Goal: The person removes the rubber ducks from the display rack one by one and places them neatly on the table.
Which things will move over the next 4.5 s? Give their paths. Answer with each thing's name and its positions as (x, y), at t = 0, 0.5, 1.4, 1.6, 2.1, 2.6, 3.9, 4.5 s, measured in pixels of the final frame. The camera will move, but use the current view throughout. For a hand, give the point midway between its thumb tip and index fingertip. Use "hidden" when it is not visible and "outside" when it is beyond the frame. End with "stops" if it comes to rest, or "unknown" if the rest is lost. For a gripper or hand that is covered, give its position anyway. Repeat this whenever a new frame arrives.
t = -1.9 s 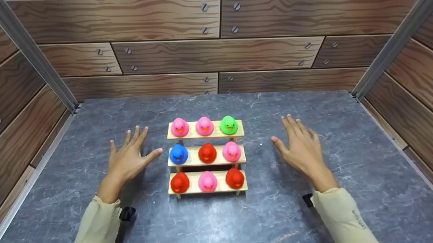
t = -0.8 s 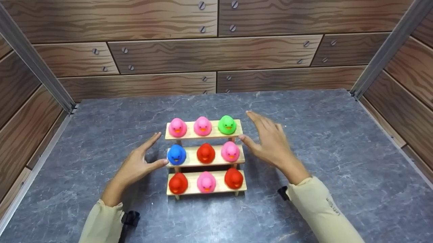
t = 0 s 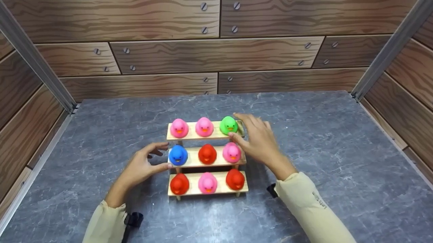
green rubber duck: (229, 126) (229, 126) (229, 125) (232, 124) (250, 124) (260, 131) (258, 144) (258, 145)
right hand: (237, 127) (236, 129) (237, 129) (240, 128) (258, 129) (267, 135) (265, 146) (266, 147)

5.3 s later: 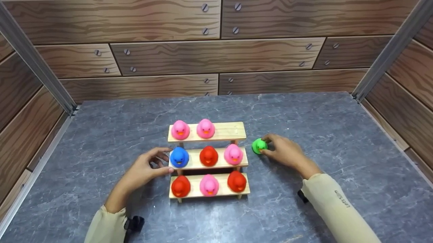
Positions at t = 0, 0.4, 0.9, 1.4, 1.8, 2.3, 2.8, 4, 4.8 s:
right hand: (266, 148) (266, 146) (266, 145) (267, 146) (269, 140) (267, 132) (251, 130) (220, 125) (212, 131)

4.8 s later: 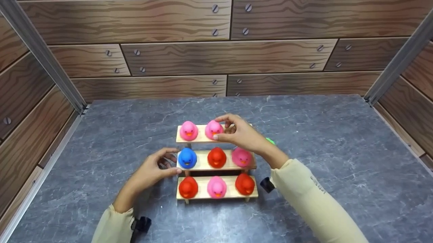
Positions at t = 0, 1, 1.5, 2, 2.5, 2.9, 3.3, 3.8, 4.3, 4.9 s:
pink rubber duck: (214, 130) (214, 130) (225, 127) (250, 120) (266, 121) (275, 123) (281, 124) (287, 131) (287, 137) (287, 144)
right hand: (220, 133) (221, 133) (232, 130) (257, 124) (272, 125) (281, 126) (287, 128) (292, 135) (293, 140) (292, 148)

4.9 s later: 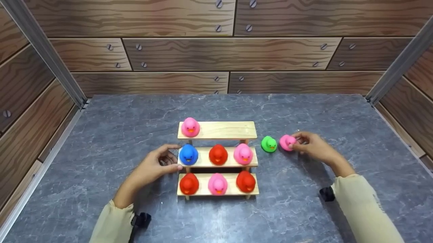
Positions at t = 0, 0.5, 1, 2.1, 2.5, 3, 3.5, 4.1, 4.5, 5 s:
right hand: (294, 146) (292, 148) (291, 148) (295, 140) (289, 135) (274, 134) (259, 134) (239, 133) (227, 129) (213, 130)

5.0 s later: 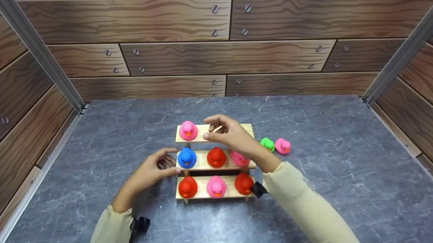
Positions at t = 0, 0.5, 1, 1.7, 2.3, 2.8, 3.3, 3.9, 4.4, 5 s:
pink rubber duck: (188, 131) (188, 131) (188, 131) (189, 131) (188, 131) (190, 131) (202, 123) (238, 114) (264, 115) (287, 124)
right hand: (211, 132) (203, 132) (201, 132) (196, 134) (194, 134) (196, 135) (209, 128) (245, 120) (270, 121) (293, 129)

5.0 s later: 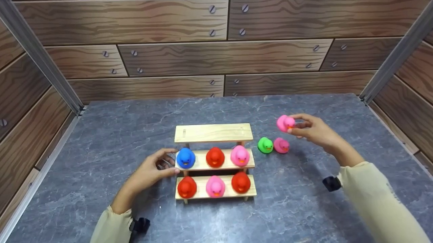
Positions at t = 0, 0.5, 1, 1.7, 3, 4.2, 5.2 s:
pink rubber duck: (286, 124) (300, 133) (302, 139) (300, 145) (297, 146) stops
right hand: (291, 128) (305, 136) (308, 143) (306, 148) (303, 148) (292, 151) (264, 159)

